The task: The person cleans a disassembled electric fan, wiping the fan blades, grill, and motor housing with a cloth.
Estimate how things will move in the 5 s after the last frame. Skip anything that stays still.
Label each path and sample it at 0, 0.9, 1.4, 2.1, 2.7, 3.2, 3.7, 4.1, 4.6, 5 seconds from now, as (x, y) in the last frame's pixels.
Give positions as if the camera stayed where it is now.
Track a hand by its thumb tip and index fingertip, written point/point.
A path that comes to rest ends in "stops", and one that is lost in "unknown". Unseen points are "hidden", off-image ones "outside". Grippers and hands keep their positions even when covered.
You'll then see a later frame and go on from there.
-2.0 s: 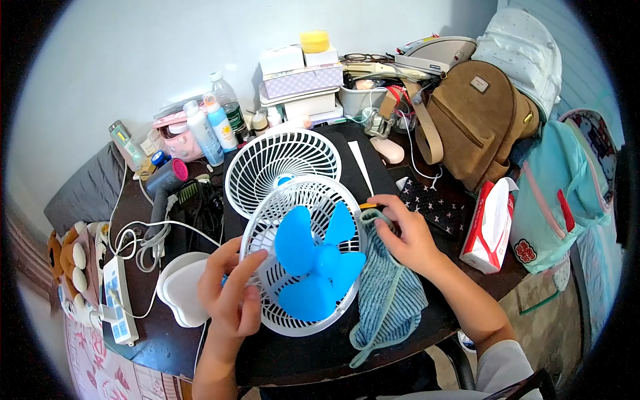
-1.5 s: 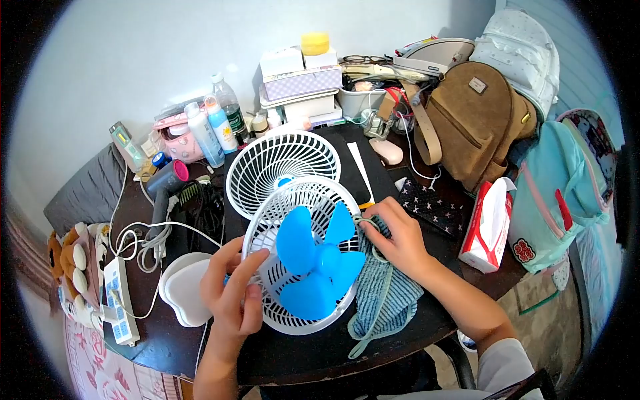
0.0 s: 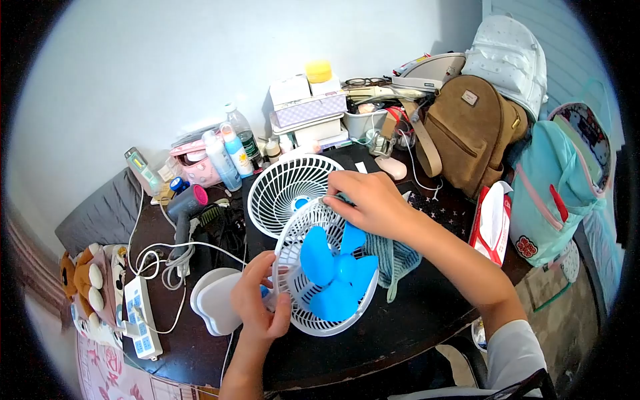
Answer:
white desk fan with blue blades: (315, 272) (316, 271) (323, 285) (302, 312) (321, 314) (308, 302) (304, 299) (303, 299) (326, 275) (331, 294)
blue-green striped cloth: (390, 255) (388, 244) (398, 257) (398, 236) (414, 253) (413, 245) (409, 239) (386, 242) (396, 241) (405, 251)
left hand: (284, 292)/(271, 257) (312, 306)/(293, 261) (311, 320)/(290, 271) (231, 338)/(200, 317) (243, 376)/(221, 372) (216, 321)/(183, 298) (388, 325)/(389, 302) (390, 328)/(393, 310) (354, 308)/(348, 291) (324, 291)/(308, 265)
right hand: (329, 201)/(337, 193) (353, 213)/(343, 202) (353, 228)/(344, 212) (378, 279)/(366, 268) (405, 303)/(399, 301) (387, 290)/(378, 281) (376, 261)/(352, 241) (358, 282)/(351, 273) (354, 289)/(348, 277) (343, 273)/(344, 261)

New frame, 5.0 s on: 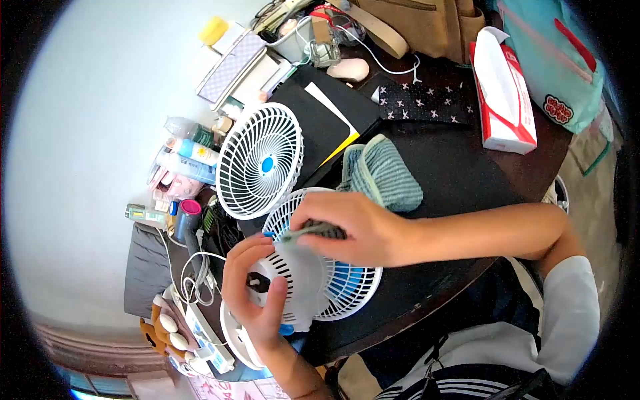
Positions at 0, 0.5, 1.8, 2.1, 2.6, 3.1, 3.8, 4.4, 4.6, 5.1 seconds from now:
white desk fan with blue blades: (305, 272) (292, 266) (295, 263) (294, 264) (295, 266) (302, 263) (303, 261) stops
blue-green striped cloth: (382, 178) (367, 192) (373, 172) (373, 164) (383, 160) (386, 162) (393, 155) (398, 151) stops
left hand: (290, 277)/(267, 250) (288, 279)/(266, 251) (303, 292)/(275, 252) (299, 289)/(272, 250) (295, 289)/(270, 250) (296, 288)/(271, 251) (294, 289)/(270, 251) (292, 288)/(269, 251) (290, 288)/(269, 252) (286, 288)/(269, 250)
right hand: (306, 245)/(303, 228) (317, 276)/(314, 264) (357, 251)/(348, 241) (366, 242)/(359, 228) (370, 238)/(358, 233) (363, 243)/(351, 235) (365, 237)/(357, 232) (369, 229)/(363, 225) (361, 233)/(355, 228) (372, 235)/(370, 228)

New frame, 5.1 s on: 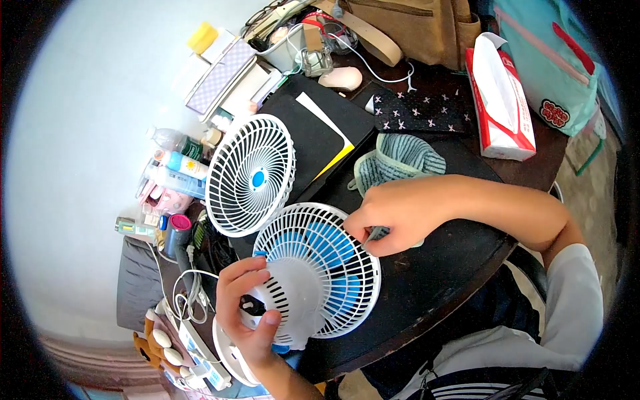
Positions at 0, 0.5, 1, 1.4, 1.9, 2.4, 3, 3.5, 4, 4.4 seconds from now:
blue-green striped cloth: (398, 164) (390, 175) (391, 176) (392, 174) (387, 177) (388, 178) (387, 177) (387, 179) (387, 179) (385, 187)
right hand: (371, 252)/(368, 245) (351, 260)/(347, 253) (351, 264)/(345, 250) (352, 258)/(343, 247) (343, 261)/(339, 250) (351, 268)/(349, 251) (353, 267)/(345, 254) (350, 269)/(352, 253) (355, 275)/(347, 262) (356, 279)/(352, 270)

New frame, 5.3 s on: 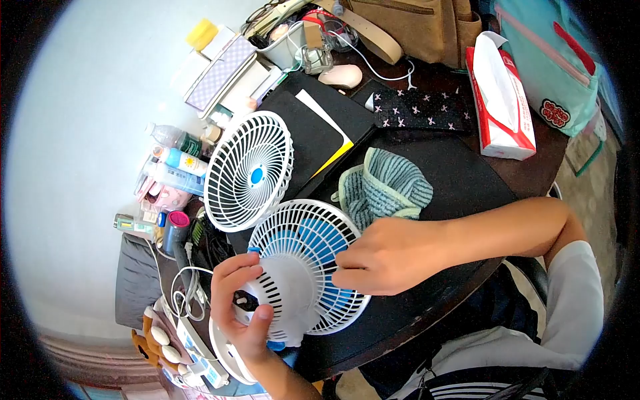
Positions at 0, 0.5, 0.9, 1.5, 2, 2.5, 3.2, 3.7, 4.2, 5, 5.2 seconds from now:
white desk fan with blue blades: (296, 277) (299, 273) (266, 294) (247, 321) (250, 309) (233, 313) (233, 313) (233, 313) (238, 313) stops
blue-green striped cloth: (383, 190) (384, 191) (361, 200) (342, 227) (348, 224) (351, 214) (345, 216) (345, 215) (347, 215) (358, 211) (356, 215)
left hand: (273, 307)/(255, 267) (295, 307)/(288, 283) (286, 302)/(279, 287) (280, 303)/(271, 294) (279, 302)/(272, 290) (290, 350)/(268, 346) (307, 385)/(231, 381) (263, 301)/(236, 269) (273, 296)/(252, 270) stops
right hand: (363, 284)/(353, 274) (363, 292)/(347, 283) (356, 281)/(333, 273) (343, 282)/(331, 283) (344, 281)/(327, 282) (356, 286)/(340, 280) (358, 283)/(343, 278) (353, 280)/(336, 276) (353, 280)/(341, 278) (369, 295)/(355, 288) (356, 293)/(338, 289)

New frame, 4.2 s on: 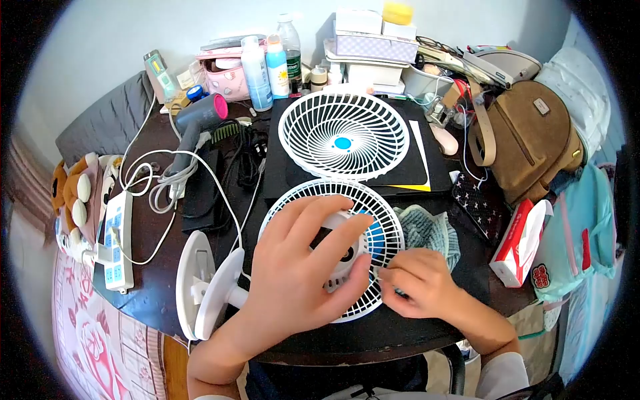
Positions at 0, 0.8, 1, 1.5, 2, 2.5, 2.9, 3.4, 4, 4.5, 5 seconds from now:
white desk fan with blue blades: (322, 252) (336, 252) (334, 251) (336, 252) (343, 252) (343, 250) (345, 252) (350, 250) stops
blue-green striped cloth: (428, 235) (432, 238) (432, 240) (434, 240) (436, 239) (435, 236) (435, 235) (437, 232) stops
right hand: (384, 286)/(386, 279) (386, 306)/(386, 293) (378, 299)/(376, 286) (380, 300)/(378, 285) (377, 287)/(373, 271) (377, 286)/(378, 275) (385, 296)/(385, 284) (390, 291)/(395, 279) (394, 277)/(396, 271) (391, 288)/(396, 274) (396, 291)/(399, 281)

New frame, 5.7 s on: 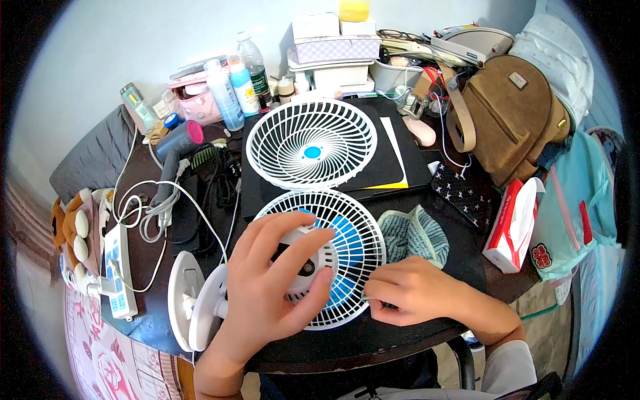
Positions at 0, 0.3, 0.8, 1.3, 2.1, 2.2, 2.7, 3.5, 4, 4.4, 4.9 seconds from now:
white desk fan with blue blades: (306, 264) (307, 263) (307, 264) (307, 265) (315, 262) (319, 263) (322, 265) (327, 266) stops
blue-green striped cloth: (413, 236) (413, 241) (413, 242) (411, 241) (417, 244) (419, 241) (427, 262) stops
smartphone in black patterned case: (463, 194) (463, 194) (463, 194) (463, 194) (463, 194) (463, 194) (457, 190) (483, 169) (479, 171) (477, 173) (486, 169)
right hand: (373, 305)/(371, 293) (362, 300)/(354, 291) (369, 310)/(352, 296) (369, 315)/(359, 304) (369, 322)/(369, 314) (373, 320)/(372, 311) (454, 207)/(460, 165) (498, 162)/(472, 161) (493, 164)/(469, 164) (491, 169)/(466, 166) (504, 159)/(474, 160)

